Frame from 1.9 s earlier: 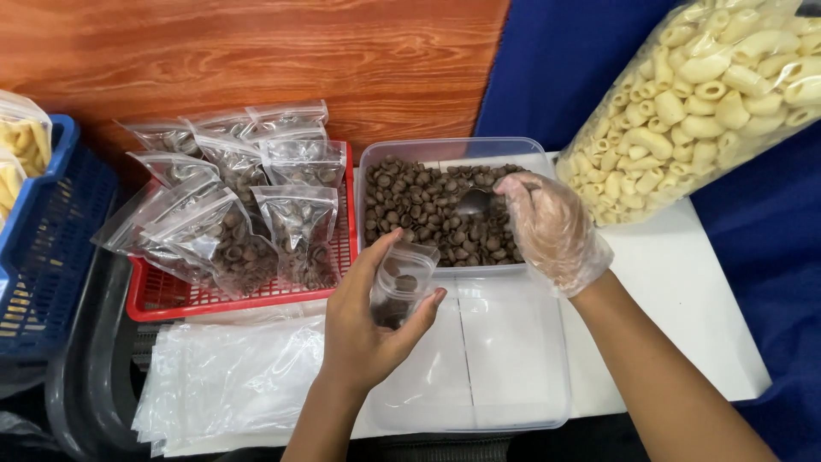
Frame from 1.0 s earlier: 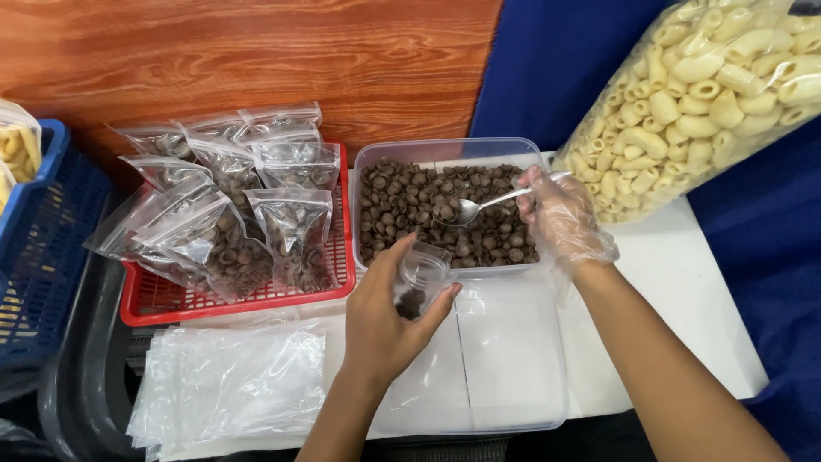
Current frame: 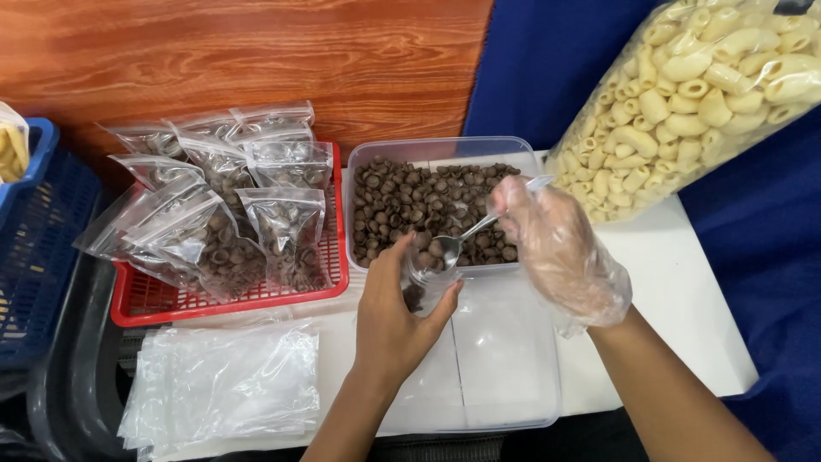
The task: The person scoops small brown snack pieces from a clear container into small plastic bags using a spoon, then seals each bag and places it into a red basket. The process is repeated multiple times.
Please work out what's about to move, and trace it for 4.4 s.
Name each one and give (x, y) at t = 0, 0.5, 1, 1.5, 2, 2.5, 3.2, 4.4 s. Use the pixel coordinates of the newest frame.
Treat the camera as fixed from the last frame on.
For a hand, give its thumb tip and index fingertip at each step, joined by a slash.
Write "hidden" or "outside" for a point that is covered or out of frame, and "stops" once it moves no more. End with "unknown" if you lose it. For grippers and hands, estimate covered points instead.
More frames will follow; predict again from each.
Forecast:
metal spoon: (484, 222) (443, 280) (440, 282) (462, 275) (446, 292) (426, 302) (478, 221) (509, 201)
small clear zip bag: (427, 275) (424, 286) (422, 290) (430, 295) (435, 296) (426, 298) (412, 270) (412, 261)
left hand: (458, 286)/(412, 236) (462, 300)/(419, 239) (455, 292)/(398, 243) (464, 299)/(406, 252) (462, 314)/(428, 254) (468, 313)/(421, 253) (447, 289)/(401, 239) (443, 270)/(394, 228)
right hand: (508, 181)/(492, 215) (426, 274)/(437, 263) (453, 249)/(453, 288) (497, 241)/(480, 284) (454, 291)/(451, 307) (447, 292)/(448, 314) (499, 195)/(486, 209) (553, 158)/(536, 179)

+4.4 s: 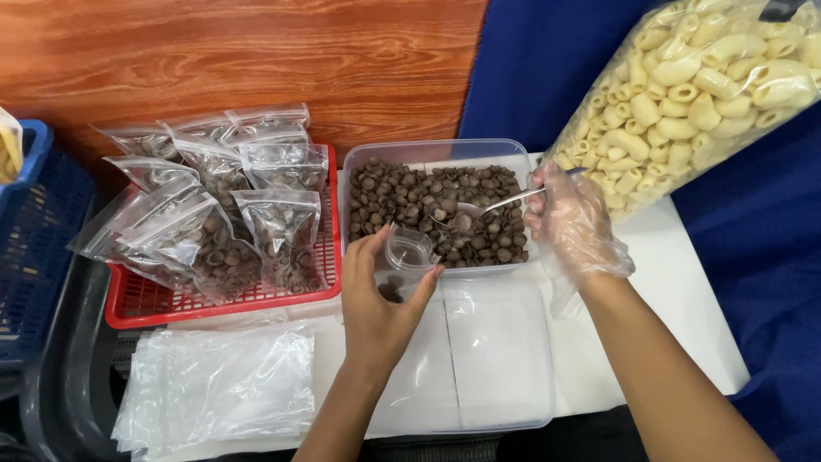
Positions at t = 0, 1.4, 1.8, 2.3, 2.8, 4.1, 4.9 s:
metal spoon: (503, 203) (456, 184) (426, 196) (446, 205) (442, 220) (489, 203) (411, 282)
small clear zip bag: (407, 263) (366, 259) (353, 255) (369, 259) (372, 259) (399, 261) (398, 277)
left hand: (438, 272)/(388, 229) (400, 256)/(354, 218) (388, 252)/(339, 216) (407, 257)/(346, 218) (409, 258)/(348, 218) (436, 269)/(387, 227) (436, 285)/(386, 238)
right hand: (546, 161)/(530, 181) (484, 190)/(466, 187) (445, 207)/(431, 198) (471, 183)/(453, 190) (465, 199)/(449, 207) (533, 162)/(510, 184) (435, 282)/(417, 286)

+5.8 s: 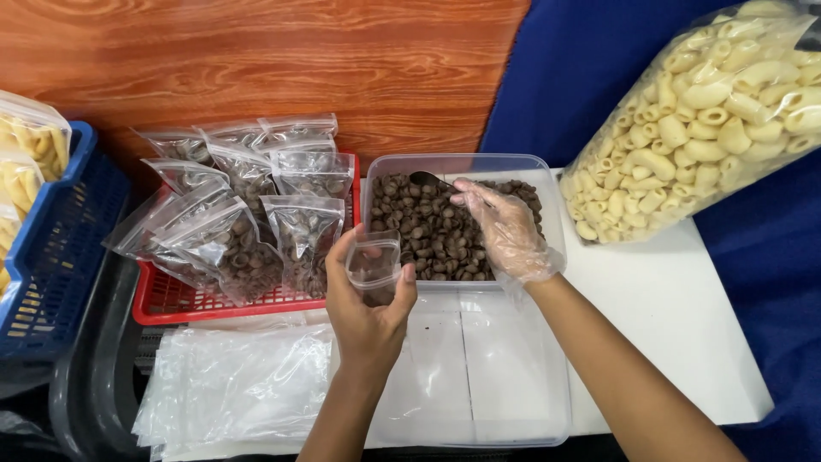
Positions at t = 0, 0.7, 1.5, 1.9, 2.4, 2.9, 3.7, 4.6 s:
metal spoon: (449, 185) (465, 220) (513, 210) (499, 224) (456, 277) (483, 249) (539, 204) (544, 218)
small clear zip bag: (373, 267) (383, 268) (429, 269) (432, 272) (429, 281) stops
left hand: (411, 269)/(361, 230) (420, 270)/(366, 226) (458, 281)/(413, 236) stops
right hand: (466, 194)/(456, 182) (488, 196)/(474, 207) (553, 172)/(534, 190) (531, 182)/(510, 209) (482, 263)/(464, 281) (531, 226)/(497, 253) (541, 192)/(542, 195) (538, 191)/(541, 211)

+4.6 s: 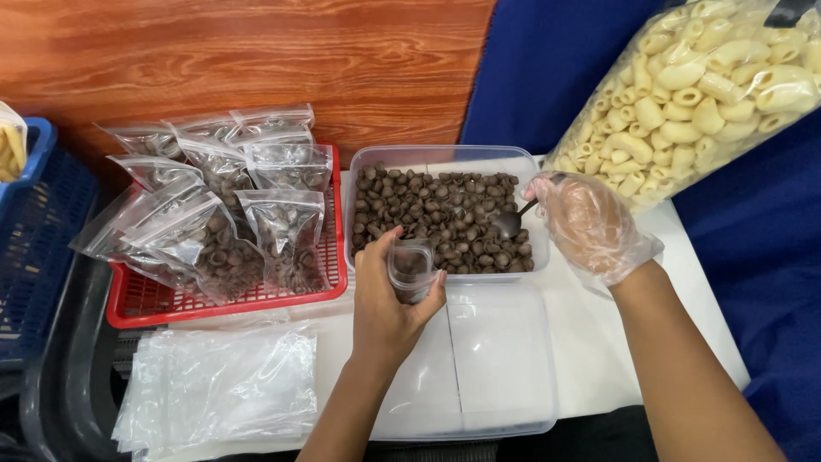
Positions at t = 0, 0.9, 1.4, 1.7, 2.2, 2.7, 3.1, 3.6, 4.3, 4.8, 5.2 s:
metal spoon: (529, 205) (531, 230) (525, 233) (527, 228) (536, 212) (526, 229) (514, 247) (459, 297) (523, 209) (477, 232) (493, 222)
small clear zip bag: (410, 269) (452, 309) (465, 307) (441, 298) (429, 286) (433, 280) (445, 285) (437, 297) (411, 280) stops
left hand: (441, 274)/(400, 231) (486, 331)/(473, 273) (492, 329)/(471, 270) (476, 316)/(459, 257) (467, 297)/(432, 245) (465, 293)/(427, 240) (471, 304)/(442, 242) (462, 313)/(440, 256) (436, 284)/(406, 238) (437, 283)/(407, 237) (440, 277)/(406, 231)
right hand: (523, 179)/(525, 199) (546, 234)/(561, 206) (547, 213)/(526, 229) (558, 199)/(537, 215) (581, 186)/(556, 198) (573, 189)/(544, 213) (549, 212)/(523, 241) (480, 300)/(467, 305) (560, 189)/(530, 198) (495, 207)/(479, 225) (519, 191)/(504, 217)

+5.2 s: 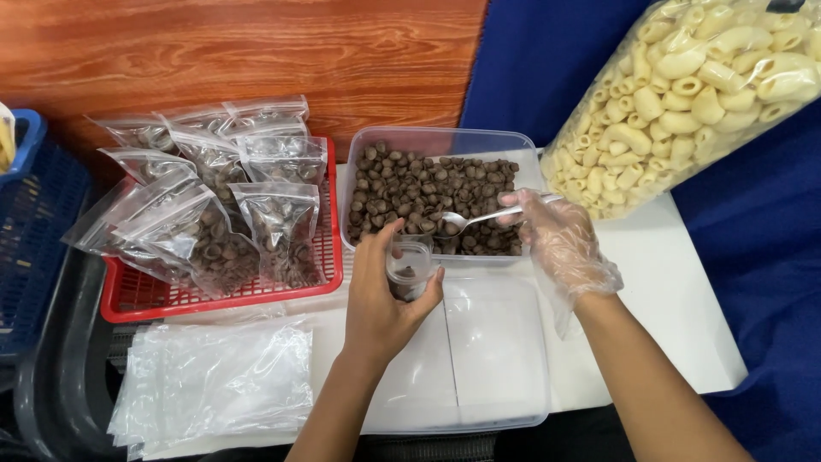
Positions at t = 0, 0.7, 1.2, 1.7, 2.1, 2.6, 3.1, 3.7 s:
metal spoon: (490, 216) (493, 224) (468, 266) (509, 199) (452, 222) (472, 215) (502, 207) (479, 241)
small clear zip bag: (408, 268) (419, 265) (421, 278) (397, 267) (380, 262) (397, 260) (406, 260) (421, 266)
left hand: (436, 271)/(401, 224) (443, 275)/(409, 226) (449, 284)/(412, 231) (427, 271)/(389, 223) (413, 261)/(371, 221) (424, 264)/(388, 222) (429, 266)/(393, 223) (446, 275)/(403, 226)
right hand: (516, 184)/(501, 210) (537, 191)/(506, 206) (486, 286)/(471, 280) (555, 193)/(522, 214) (468, 214)/(457, 215) (498, 194)/(482, 198) (545, 184)/(523, 189) (517, 239)/(496, 237)

